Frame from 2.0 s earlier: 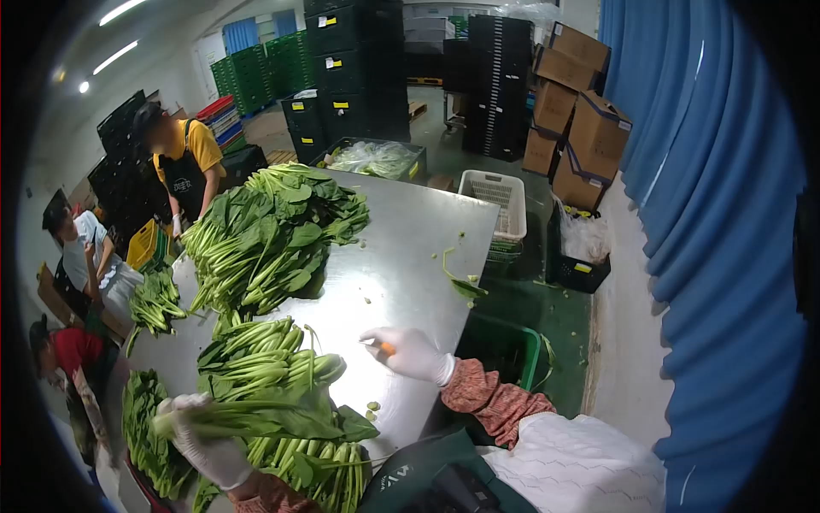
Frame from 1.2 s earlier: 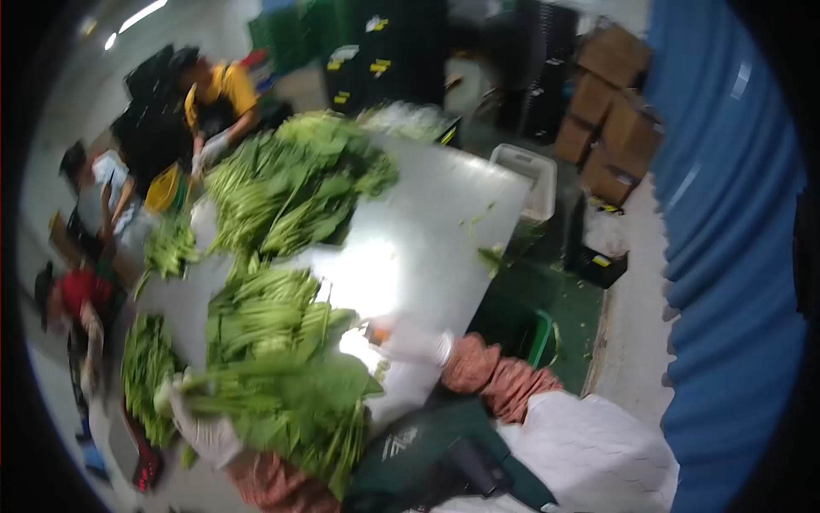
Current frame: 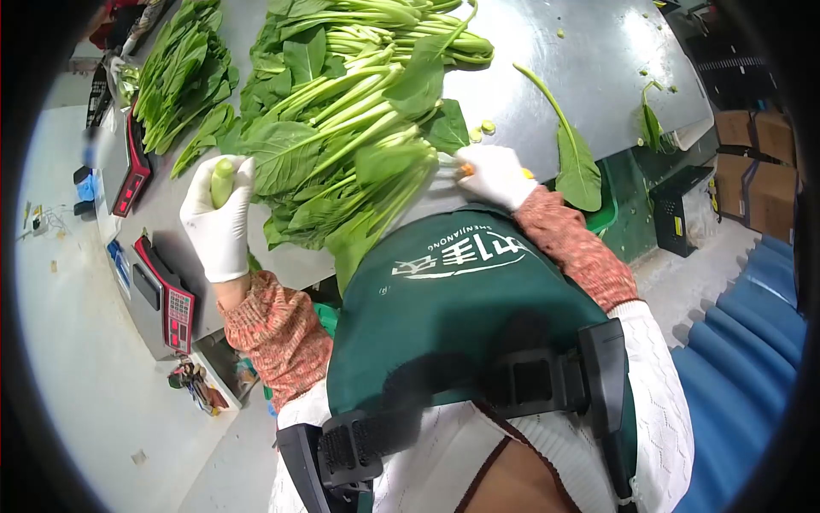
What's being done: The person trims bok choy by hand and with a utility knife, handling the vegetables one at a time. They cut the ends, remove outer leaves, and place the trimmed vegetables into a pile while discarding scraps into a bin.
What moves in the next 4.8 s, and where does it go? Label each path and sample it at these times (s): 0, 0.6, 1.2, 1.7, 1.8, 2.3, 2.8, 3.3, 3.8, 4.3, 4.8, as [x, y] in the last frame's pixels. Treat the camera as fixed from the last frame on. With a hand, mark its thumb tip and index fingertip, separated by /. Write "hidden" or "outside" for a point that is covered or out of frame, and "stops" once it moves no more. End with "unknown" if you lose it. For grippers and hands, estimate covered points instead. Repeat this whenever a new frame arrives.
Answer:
orange-handled knife: [466, 169] [462, 158] [494, 154] [559, 121] [481, 136] [432, 143] [528, 89] [543, 131] [558, 93] [602, 120] [411, 107]
bunch of bok choy: [224, 182] [362, 190] [432, 164] [364, 158] [333, 178] [251, 241] [434, 156] [459, 133] [472, 158] [229, 205] [194, 275]
left hand: [245, 166]/[236, 165] [376, 188]/[365, 174] [438, 170]/[439, 139] [242, 139]/[267, 92] [198, 152]/[219, 132] [180, 217]/[188, 202] [438, 144]/[449, 90] [487, 142]/[484, 104] [506, 127]/[498, 102] [117, 238]/[126, 186] [160, 261]/[140, 237]
right hand: [467, 173]/[467, 159] [431, 161]/[438, 162] [485, 155]/[474, 127] [546, 113]/[548, 94] [475, 143]/[471, 122] [406, 158]/[424, 149] [477, 85]/[487, 94] [530, 121]/[530, 87] [512, 116]/[515, 94] [587, 123]/[586, 93] [414, 111]/[403, 95]

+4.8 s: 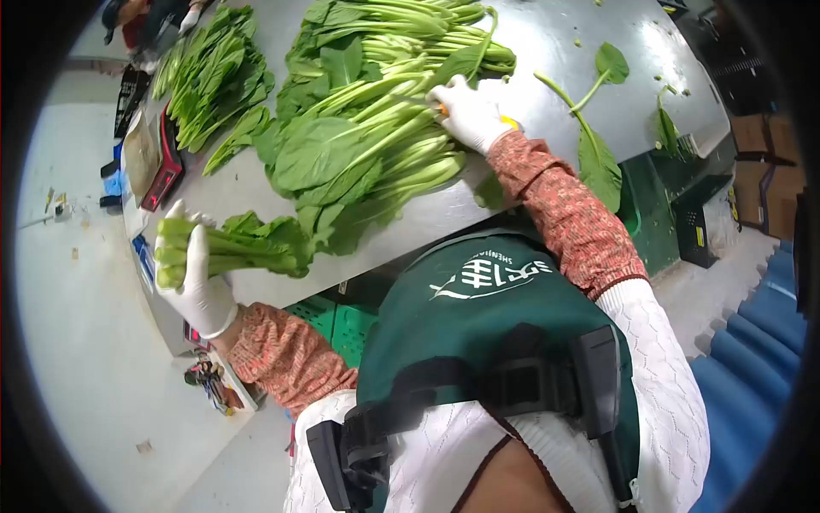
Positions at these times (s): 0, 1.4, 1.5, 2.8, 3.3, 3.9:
orange-handled knife: [442, 110] [518, 110] [519, 106] [599, 98] [594, 127] [469, 123]
bunch of bok choy: [231, 248] [485, 125] [490, 121] [246, 156] [229, 158] [229, 130]
left hand: [198, 229]/[180, 206] [471, 145]/[478, 114] [474, 139]/[481, 109] [169, 213]/[167, 198] [188, 206]/[195, 196] [224, 129]/[229, 120]
right hand: [445, 114]/[435, 98] [516, 109]/[510, 66] [517, 107]/[510, 79] [578, 92]/[578, 67] [578, 126]/[580, 106] [457, 125]/[449, 105]

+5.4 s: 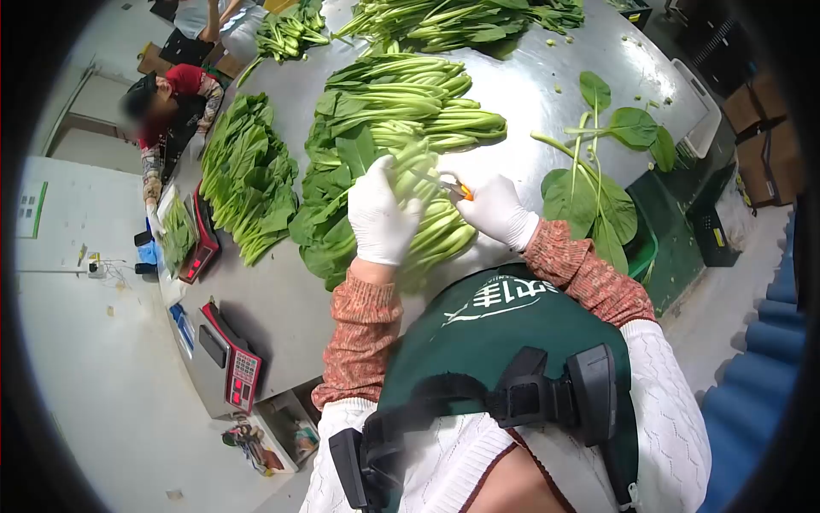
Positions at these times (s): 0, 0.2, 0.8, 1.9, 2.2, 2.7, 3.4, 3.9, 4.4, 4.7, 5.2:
orange-handled knife: [463, 191] [471, 185] [500, 166] [475, 174] [480, 185] [478, 162] [594, 101] [467, 199] [490, 174] [509, 170] [473, 185]
bunch of bok choy: [413, 180] [421, 180] [457, 189] [424, 186] [434, 186] [423, 205] [280, 232] [271, 249] [418, 193] [403, 192] [389, 197]
round leaf with thin stalk: hidden hidden hidden hidden hidden hidden [567, 191] [532, 148] stops
left hand: [408, 194]/[393, 168] [417, 192]/[407, 161] [458, 208]/[460, 167] [441, 196]/[420, 181] [443, 200]/[433, 180] [435, 206]/[439, 186] [262, 223]/[252, 205] [267, 244]/[258, 236] [425, 198]/[417, 172] [415, 195]/[400, 172] [418, 194]/[400, 170]
right hand: [453, 192]/[442, 170] [463, 186]/[449, 164] [471, 186]/[460, 165] [459, 182]/[455, 167] [480, 186]/[469, 172] [454, 187]/[439, 174] [574, 109]/[578, 102] [452, 216]/[455, 208] [471, 177]/[460, 157] [494, 168]/[490, 166] [436, 207]/[426, 172]

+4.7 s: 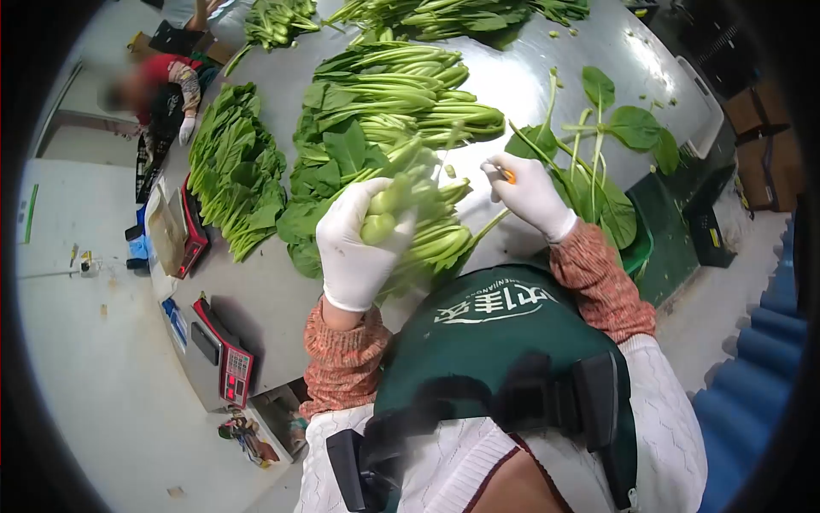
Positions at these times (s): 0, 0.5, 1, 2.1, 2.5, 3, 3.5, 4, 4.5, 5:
orange-handled knife: [506, 176] [467, 205] [509, 191] [496, 185] [479, 192] [417, 148] [506, 156] [570, 145] [531, 177] [513, 208]
bunch of bok choy: [391, 212] [391, 211] [308, 225] [254, 220] [253, 228] stops
bunch of bok choy: hidden hidden hidden hidden hidden [368, 184] [435, 152] [341, 174] [299, 255] [319, 265]
left hand: [404, 209]/[388, 186] [407, 213]/[387, 186] [208, 238]/[213, 213] [209, 236]/[241, 243] [222, 234]/[232, 234] [327, 214]/[326, 204] [425, 168]/[424, 132] [357, 165]/[352, 147] [314, 241]/[306, 234] [332, 255]/[326, 249]
right hand: [490, 174]/[486, 170] [426, 226]/[416, 189] [463, 186]/[456, 178] [470, 180]/[466, 179] [466, 199]/[460, 192] [413, 153]/[413, 145] [484, 154]/[477, 129] [551, 139]/[544, 134] [521, 182]/[518, 176] [511, 215]/[506, 199]

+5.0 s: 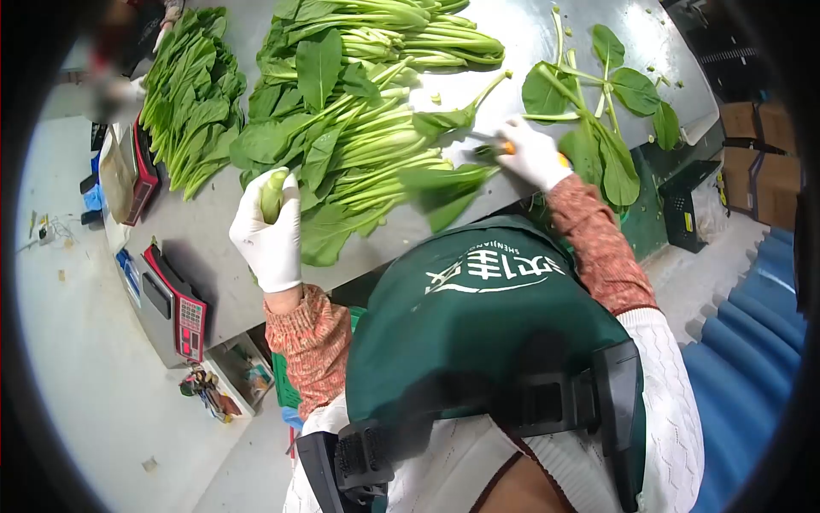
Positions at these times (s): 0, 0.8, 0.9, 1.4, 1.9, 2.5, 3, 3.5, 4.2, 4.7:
orange-handled knife: [505, 146] [454, 152] [461, 147] [524, 98] [512, 113] [517, 67] [491, 81] [507, 83] [435, 122] [408, 79]
bunch of bok choy: [273, 196] [392, 199] [401, 181] [455, 136] [437, 148] [376, 151] [391, 179] [371, 133] [215, 266] [204, 252]
left hand: [291, 182]/[283, 175] [399, 197]/[394, 174] [401, 188]/[399, 154] [438, 154]/[442, 124] [439, 140]/[442, 106] [304, 116]/[324, 68] [371, 169]/[379, 104] [386, 119]/[382, 76] [126, 287]/[109, 255] [183, 223]/[169, 218]
right hand: [502, 154]/[498, 136] [426, 173]/[419, 118] [429, 165]/[426, 122] [518, 100]/[504, 65] [504, 116]/[492, 96] [484, 71]/[454, 39] [497, 88]/[472, 59] [453, 107]/[435, 57] [440, 123]/[424, 103] [411, 80]/[397, 63]

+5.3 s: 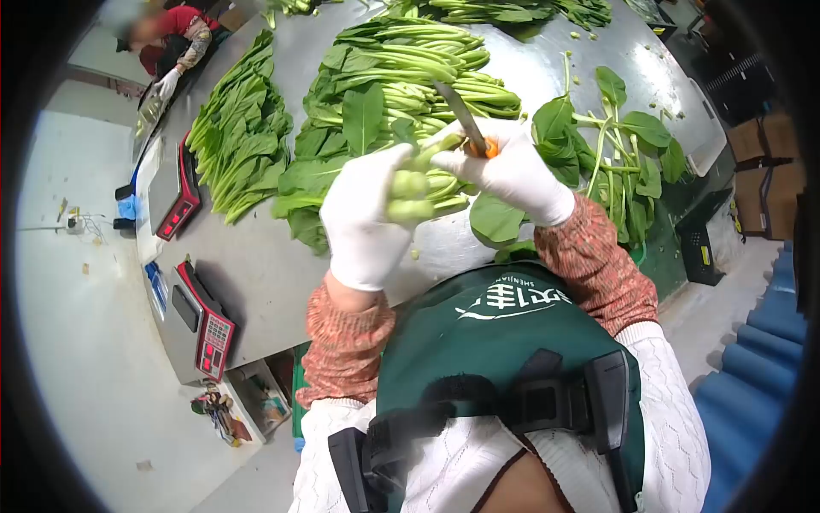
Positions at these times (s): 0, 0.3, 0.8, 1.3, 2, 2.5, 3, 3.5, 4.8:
orange-handled knife: [478, 142] [498, 170] [448, 169] [441, 179] [429, 145] [449, 175] [505, 127] [516, 136] [542, 145]
bunch of bok choy: [410, 192] [434, 189] [294, 251] [328, 241] [376, 245] [401, 231] [380, 211] [410, 178] [268, 244]
left hand: [412, 181]/[406, 151] [442, 181]/[439, 163] [272, 224]/[258, 211] [347, 237]/[339, 222] [383, 237]/[370, 217] [411, 223]/[402, 200] [403, 226]/[400, 204] [440, 198]/[435, 172] [205, 273]/[200, 261]
right hand: [438, 162]/[434, 152] [484, 164]/[468, 136] [444, 178]/[452, 161] [434, 178]/[442, 167] [385, 167]/[397, 120] [398, 194]/[405, 146] [495, 134]/[473, 124] [510, 124]/[494, 82] [527, 145]/[524, 138]

